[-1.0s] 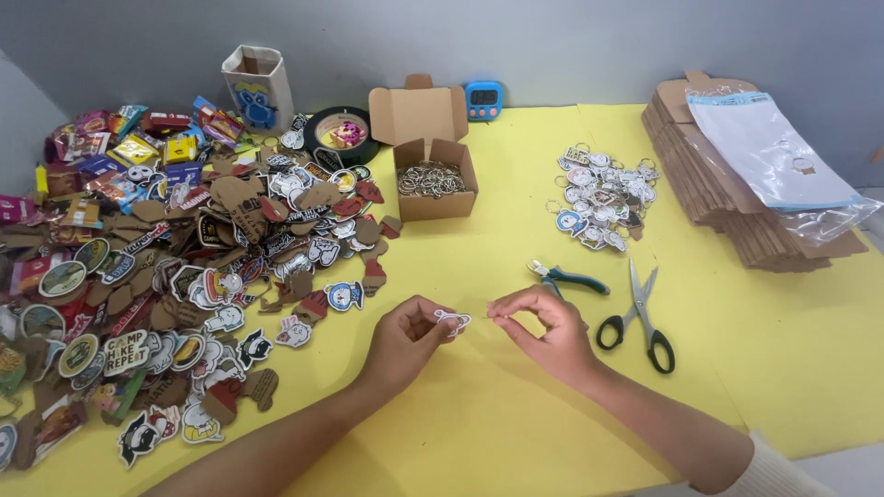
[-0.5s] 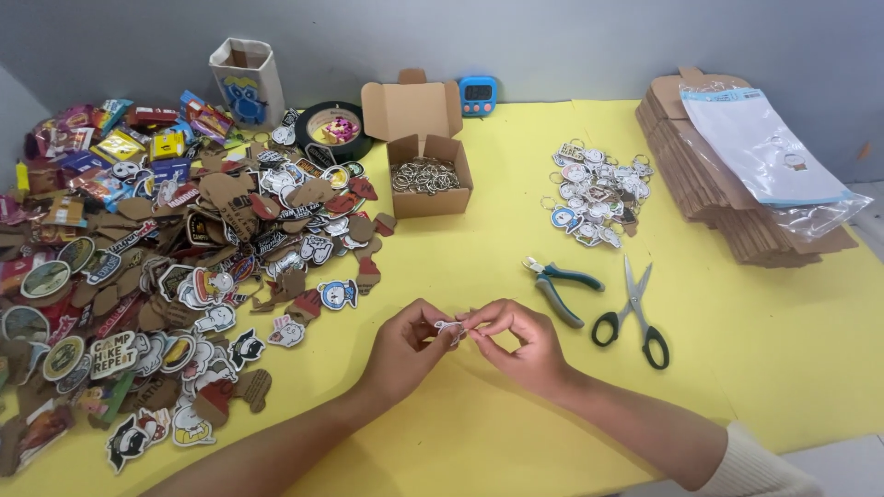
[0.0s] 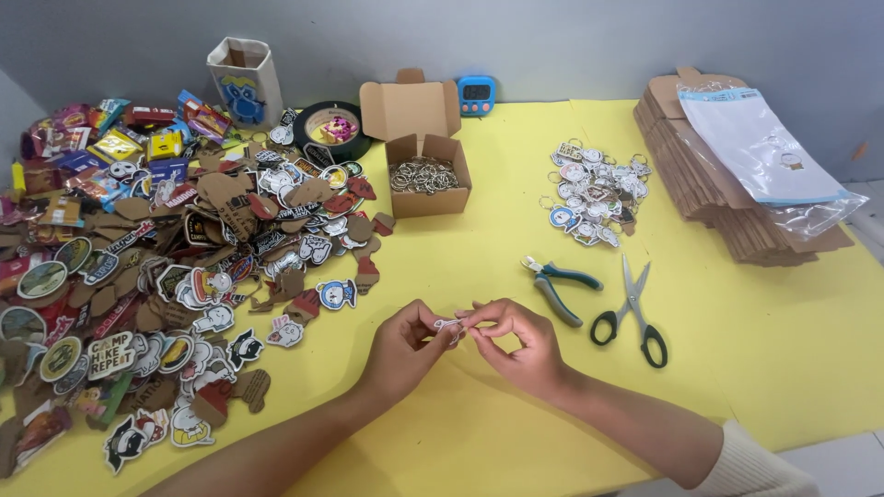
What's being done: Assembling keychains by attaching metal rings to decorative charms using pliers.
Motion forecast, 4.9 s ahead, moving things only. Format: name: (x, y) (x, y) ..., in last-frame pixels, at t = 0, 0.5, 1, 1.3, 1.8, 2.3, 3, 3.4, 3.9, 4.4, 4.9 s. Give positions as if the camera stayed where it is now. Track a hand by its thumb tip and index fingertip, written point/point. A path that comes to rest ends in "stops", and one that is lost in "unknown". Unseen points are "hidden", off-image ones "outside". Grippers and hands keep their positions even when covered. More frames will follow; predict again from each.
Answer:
right hand: (470, 332)/(487, 343) (470, 331)/(488, 346) (469, 332)/(486, 346) (470, 335)/(492, 346) (471, 334)/(494, 350) (460, 335)/(487, 352) (452, 335)/(475, 349) (454, 333)/(469, 344) (451, 330)/(459, 328) (449, 328)/(458, 316) (459, 309)/(458, 306)

